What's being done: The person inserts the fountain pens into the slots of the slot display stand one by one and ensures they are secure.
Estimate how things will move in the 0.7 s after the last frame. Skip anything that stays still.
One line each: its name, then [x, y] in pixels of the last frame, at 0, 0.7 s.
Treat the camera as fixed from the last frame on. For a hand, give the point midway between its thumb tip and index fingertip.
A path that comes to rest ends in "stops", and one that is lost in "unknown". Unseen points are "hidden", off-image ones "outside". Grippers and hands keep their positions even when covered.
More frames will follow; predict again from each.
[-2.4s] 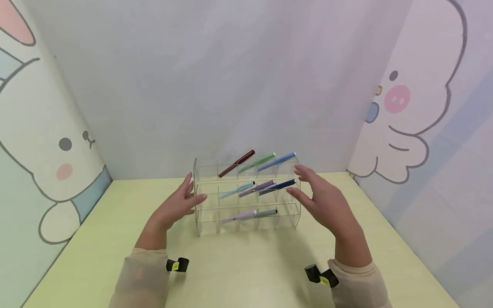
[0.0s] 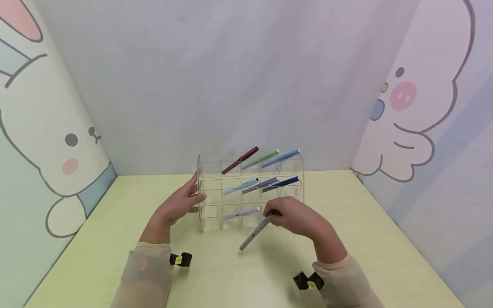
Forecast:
gray-green fountain pen: [255, 234] [231, 249]
right hand: [266, 223] [251, 246]

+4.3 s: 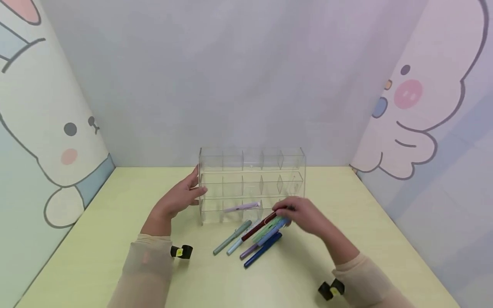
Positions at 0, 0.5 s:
dark red fountain pen: [259, 226] [252, 234]
light green fountain pen: [267, 228] [259, 235]
medium blue fountain pen: [273, 231] [277, 256]
right hand: [276, 212] [262, 209]

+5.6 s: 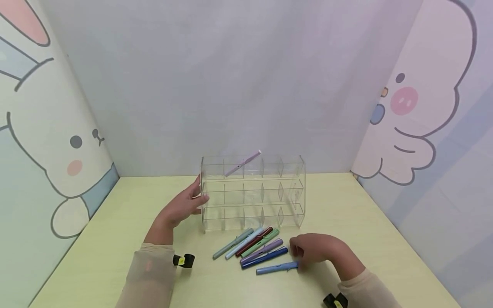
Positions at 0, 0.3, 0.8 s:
medium blue fountain pen: [279, 267] [280, 263] [291, 243]
right hand: [300, 267] [303, 264] [297, 235]

